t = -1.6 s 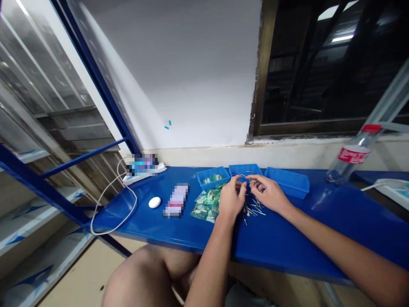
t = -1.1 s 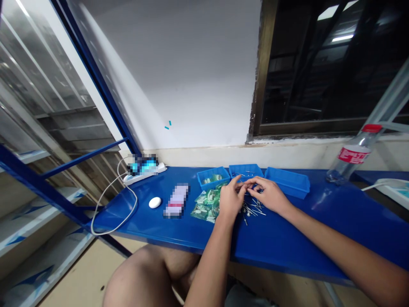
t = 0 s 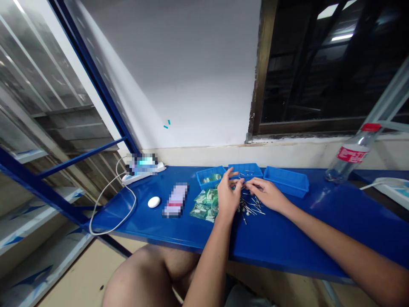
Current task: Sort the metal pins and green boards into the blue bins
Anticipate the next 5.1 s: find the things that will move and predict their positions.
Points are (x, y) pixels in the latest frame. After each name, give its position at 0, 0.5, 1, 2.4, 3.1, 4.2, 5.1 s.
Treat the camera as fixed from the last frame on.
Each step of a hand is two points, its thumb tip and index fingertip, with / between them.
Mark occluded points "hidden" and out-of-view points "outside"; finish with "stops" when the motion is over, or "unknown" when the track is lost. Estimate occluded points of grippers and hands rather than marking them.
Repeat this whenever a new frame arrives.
small metal pin: hidden hidden hidden (246, 185) (245, 183) (248, 184) (275, 176)
left hand: (242, 180)/(234, 168) (235, 176)/(233, 169) (236, 177)/(236, 171) (243, 182)/(245, 178) (246, 185)/(246, 177) (249, 185)/(251, 186) (244, 184)/(247, 180)
right hand: (247, 184)/(244, 189) (249, 180)/(249, 185) (244, 196)/(240, 198) (247, 187)/(248, 186) (250, 186)/(245, 185) (251, 186)/(247, 185) (277, 175)/(274, 177)

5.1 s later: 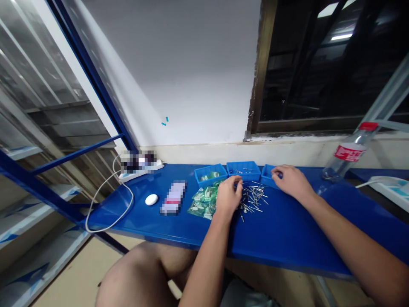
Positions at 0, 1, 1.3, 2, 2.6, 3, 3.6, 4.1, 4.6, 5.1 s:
small metal pin: hidden hidden (244, 183) (246, 179) (245, 182) (249, 178) (267, 173) hidden hidden hidden
left hand: (242, 182)/(245, 178) (241, 181)/(243, 178) (241, 181)/(243, 178) (244, 185)/(247, 175) (245, 186)/(247, 183) (244, 185)/(247, 180) (239, 183)/(243, 181) (239, 180)/(239, 171) stops
right hand: (275, 174)/(272, 175) (246, 192)/(244, 194) (246, 187)/(243, 187) (249, 185)/(245, 180) (247, 184)/(246, 182) (253, 181)/(248, 179) (269, 174)/(266, 176) (241, 201)/(237, 200) (240, 204)/(236, 203) (246, 191)/(243, 192)

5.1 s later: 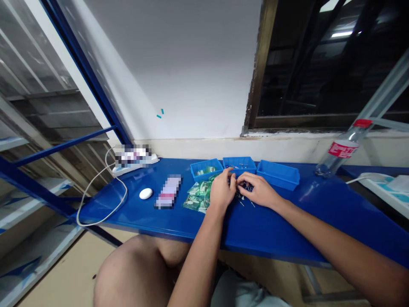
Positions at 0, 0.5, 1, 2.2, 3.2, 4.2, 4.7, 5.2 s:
small metal pin: (238, 184) (240, 178) (241, 178) (264, 169) hidden hidden hidden hidden
left hand: (234, 176)/(236, 169) (237, 182)/(242, 174) (242, 178)/(243, 178) (237, 178)/(239, 175) (235, 177)/(237, 175) (237, 183)/(240, 172) (241, 178)/(242, 180) (240, 180)/(243, 172)
right hand: (240, 187)/(237, 187) (244, 180)/(242, 180) (243, 181)/(240, 179) (265, 170)/(263, 172) (246, 181)/(240, 179) (240, 181)/(239, 178) (244, 179)/(242, 179) (244, 180)/(240, 174)

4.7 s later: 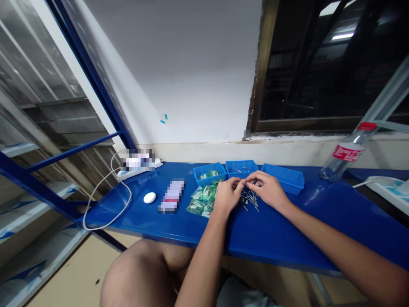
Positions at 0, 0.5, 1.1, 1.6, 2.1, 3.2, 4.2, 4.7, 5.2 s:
small metal pin: (245, 181) (246, 180) (247, 179) (262, 170) (261, 171) hidden hidden hidden hidden
left hand: (245, 181)/(246, 184) (244, 184)/(247, 175) (247, 183)/(247, 181) (235, 179)/(238, 172) (234, 177)/(236, 172) (241, 184)/(246, 182) (244, 187)/(246, 178) (242, 186)/(246, 181) (245, 184)/(246, 181)
right hand: (248, 182)/(246, 183) (248, 184)/(243, 178) (250, 181)/(248, 170) (263, 171)/(261, 169) (261, 173)/(259, 175) (246, 183)/(246, 179) (248, 183)/(245, 181) (247, 186)/(243, 184) (250, 183)/(244, 180)

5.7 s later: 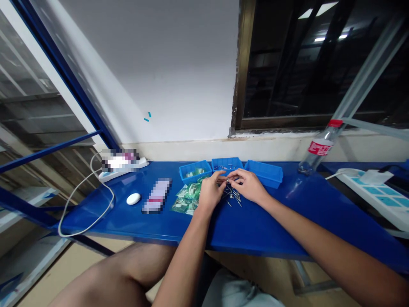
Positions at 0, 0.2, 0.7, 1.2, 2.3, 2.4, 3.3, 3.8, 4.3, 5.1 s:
small metal pin: (227, 178) (227, 178) (253, 163) hidden hidden hidden hidden hidden hidden hidden
small green circuit board: hidden hidden hidden hidden hidden hidden (211, 182) (217, 180) (217, 177) (218, 174)
left hand: (226, 183)/(228, 173) (227, 182)/(228, 172) (227, 176)/(229, 174) (219, 172)/(222, 170) (204, 172)/(206, 171) (206, 173)/(208, 171) (209, 175)/(212, 174) (224, 186)/(223, 173) (220, 181)/(217, 173) (218, 178)/(220, 178)
right hand: (230, 180)/(227, 179) (231, 179)/(228, 178) (254, 166)/(250, 165) (223, 188)/(214, 187) (209, 194)/(204, 193) (211, 190)/(206, 191) (214, 185)/(210, 186) (221, 174)/(222, 172) (222, 180)/(222, 177) (223, 177)/(224, 167)

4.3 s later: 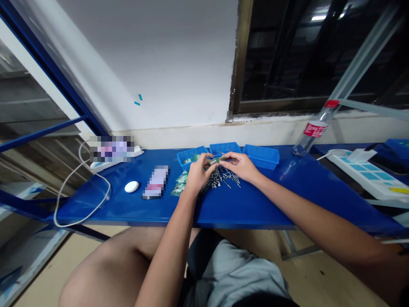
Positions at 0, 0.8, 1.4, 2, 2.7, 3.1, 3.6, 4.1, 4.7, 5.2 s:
small green circuit board: (215, 161) (217, 159) (215, 157) (217, 161) (220, 159) (219, 158) (220, 158) (217, 158) (219, 160) (225, 153)
left hand: (219, 165)/(215, 158) (216, 162)/(218, 162) (219, 163)/(220, 160) (219, 166)/(220, 164) (219, 164)/(217, 162) (219, 166)/(214, 161) (218, 164)/(213, 159) (218, 166)/(213, 158) (218, 163)/(215, 159) (211, 162)/(211, 161)
right hand: (221, 164)/(220, 161) (221, 161)/(222, 152) (218, 168)/(215, 161) (221, 162)/(221, 159) (220, 162)/(219, 158) (221, 162)/(219, 159) (220, 164)/(219, 161) (220, 163)/(216, 159) (219, 165)/(219, 162) (229, 154)/(227, 150)

